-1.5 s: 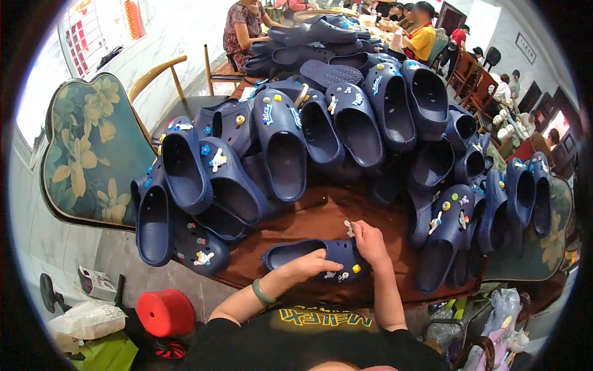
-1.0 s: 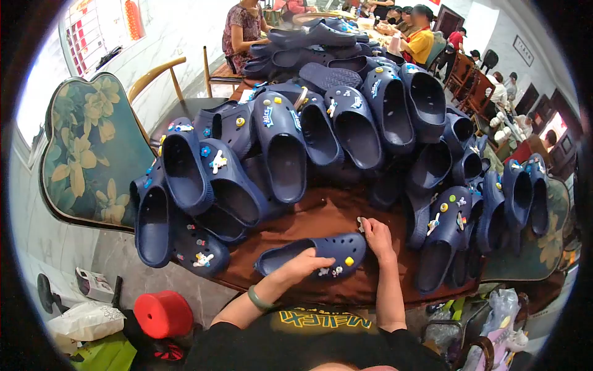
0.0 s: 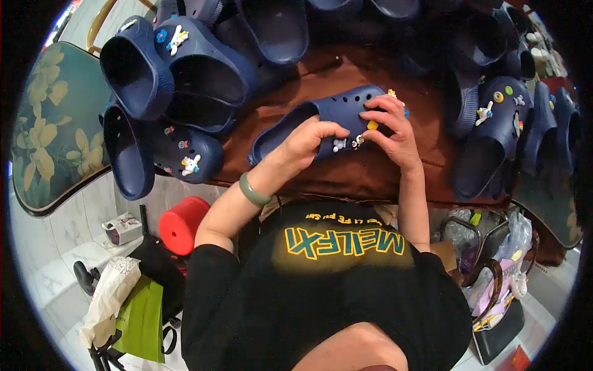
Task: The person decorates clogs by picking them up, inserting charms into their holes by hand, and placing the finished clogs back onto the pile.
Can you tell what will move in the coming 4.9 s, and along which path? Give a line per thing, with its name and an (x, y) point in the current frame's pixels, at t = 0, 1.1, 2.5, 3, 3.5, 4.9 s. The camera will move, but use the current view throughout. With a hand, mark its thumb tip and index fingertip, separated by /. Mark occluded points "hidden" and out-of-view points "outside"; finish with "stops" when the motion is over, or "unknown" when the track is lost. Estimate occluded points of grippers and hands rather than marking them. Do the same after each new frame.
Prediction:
navy blue clog: (321, 126) (325, 119) (323, 147) (296, 128) (297, 128) (340, 108)
left hand: (345, 132)/(355, 117) (337, 122)/(349, 118) unknown
right hand: (364, 136)/(363, 116) (370, 117)/(373, 108) (391, 104)/(396, 97) (393, 110)/(398, 104) (394, 115)/(398, 109) (389, 107)/(393, 103)

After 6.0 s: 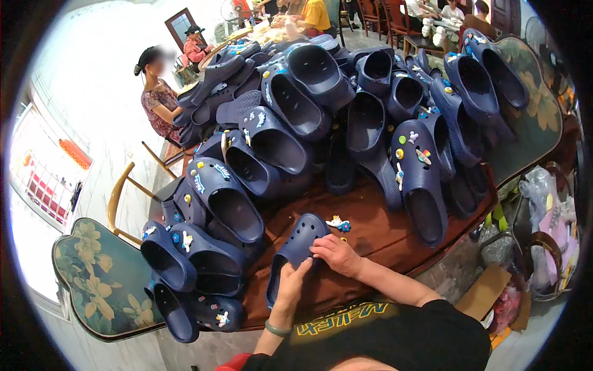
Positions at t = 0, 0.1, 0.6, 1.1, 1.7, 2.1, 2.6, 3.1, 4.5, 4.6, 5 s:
navy blue clog: (296, 255) (295, 255) (299, 256) (300, 257) (295, 257) (296, 257) (298, 259) (291, 265) stops
white rabbit charm: (335, 222) (335, 222) (335, 222) (335, 222) (335, 222) (335, 222) (335, 222) (329, 221) (287, 248) stops
small lavender-grey charm: hidden hidden hidden hidden (310, 263) (309, 264) (358, 218) (368, 220) stops
left hand: (310, 261)/(310, 252) (311, 262)/(310, 253) (313, 260)/(310, 248) (311, 263)/(307, 259) (307, 264)/(304, 266) (302, 262)/(300, 265) (303, 262)/(300, 251) (307, 267)/(305, 250) (301, 265)/(299, 255) stops
right hand: (317, 258)/(312, 249) (318, 256)/(314, 249) (321, 250)/(320, 248) (340, 233)/(338, 226) (311, 272)/(307, 259) (312, 267)/(308, 261) (356, 223)/(356, 215) (335, 221)/(331, 214) (298, 255)/(291, 244) stops

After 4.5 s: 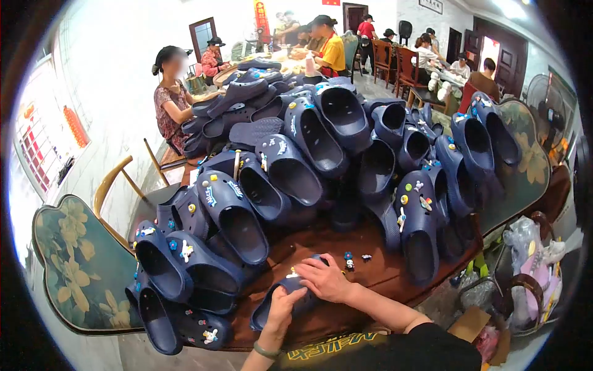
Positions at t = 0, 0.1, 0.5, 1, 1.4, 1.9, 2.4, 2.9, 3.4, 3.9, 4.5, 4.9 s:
yellow charm: (344, 273) (344, 273) (344, 273) (344, 273) (344, 273) (344, 272) (344, 272) (308, 290) (306, 294) stops
black and white panda charm: (349, 264) (349, 264) (349, 264) (349, 264) (349, 264) (349, 264) (349, 264) (349, 264) (349, 264) (333, 273) (313, 283) (309, 285)
left hand: (304, 291)/(303, 281) (304, 291)/(303, 282) (304, 291)/(303, 283) (305, 290)/(305, 281) (312, 296)/(309, 288) (310, 293)/(308, 287) (301, 291)/(303, 287) (291, 286)/(300, 294) (292, 287)/(302, 286) (309, 292)/(307, 287) (310, 297)/(308, 291) (308, 295)/(304, 291)
right hand: (302, 281)/(297, 270) (303, 283)/(298, 270) (302, 282)/(297, 270) (302, 280)/(300, 270) (309, 279)/(305, 266) (339, 278)/(339, 268) (347, 276)/(347, 273) (311, 294)/(311, 289) (320, 306)/(307, 297) (346, 281)/(344, 272) (319, 290)/(317, 283) (322, 300)/(312, 286)

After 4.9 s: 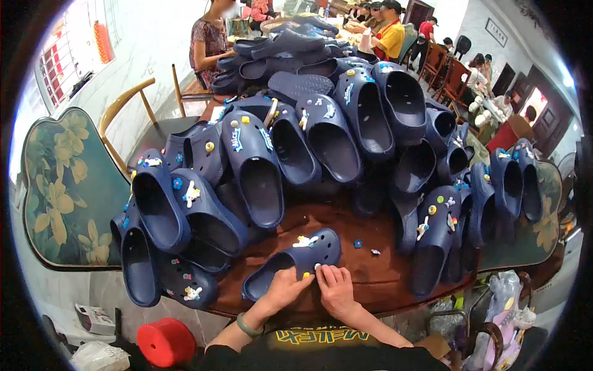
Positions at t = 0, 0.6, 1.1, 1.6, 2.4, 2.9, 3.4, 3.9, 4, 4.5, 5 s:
blue flower charm: (358, 244) (358, 244) (358, 244) (358, 244) (357, 251) (357, 255) (345, 252) (327, 243) stops
left hand: (312, 277)/(307, 270) (312, 275)/(313, 267) (310, 273)/(310, 266) (311, 274)/(305, 267) (312, 273)/(303, 264) (312, 274)/(304, 261) (313, 275)/(309, 267) (307, 275)/(304, 271) (311, 275)/(301, 276) (312, 274)/(295, 279) (315, 274)/(306, 274)
right hand: (323, 286)/(318, 268) (329, 284)/(318, 267) (326, 285)/(319, 267) (327, 283)/(320, 268) (352, 260)/(360, 244) (361, 256)/(362, 250) (349, 255)/(348, 250) (330, 242)/(334, 231) (328, 244)/(331, 228) (326, 242)/(328, 225) (367, 259)/(370, 249)

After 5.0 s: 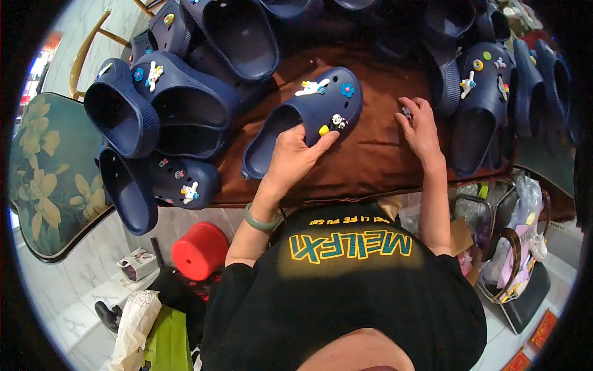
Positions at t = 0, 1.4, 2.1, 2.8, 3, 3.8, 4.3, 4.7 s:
small lavender-grey charm: (407, 112) (371, 114) (343, 105) (346, 106) stops
right hand: (400, 114)/(403, 101) (375, 120)/(376, 111) (358, 127)/(345, 105) (351, 114)/(348, 100) (347, 103)/(352, 75) (344, 110)/(351, 72) (349, 122)/(358, 86) (350, 124)/(358, 87)

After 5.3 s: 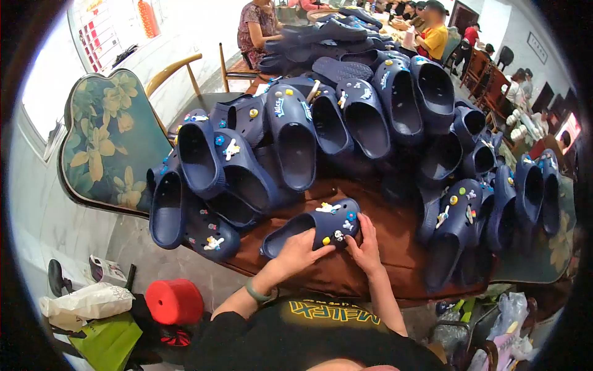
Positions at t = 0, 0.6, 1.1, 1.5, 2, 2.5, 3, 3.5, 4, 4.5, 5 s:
navy blue clog: (312, 230) (333, 231) (317, 222) (323, 233) (314, 220) (324, 229) (328, 229) (325, 229) (323, 229) (319, 230) (315, 228)
left hand: (329, 247)/(320, 232) (288, 269)/(283, 260) outside/(344, 363) (315, 244)/(318, 213) (332, 296)/(358, 294) (450, 364)/outside (460, 354)/outside (455, 337)/outside (447, 341)/outside (437, 352)/outside (324, 233)/(317, 201)

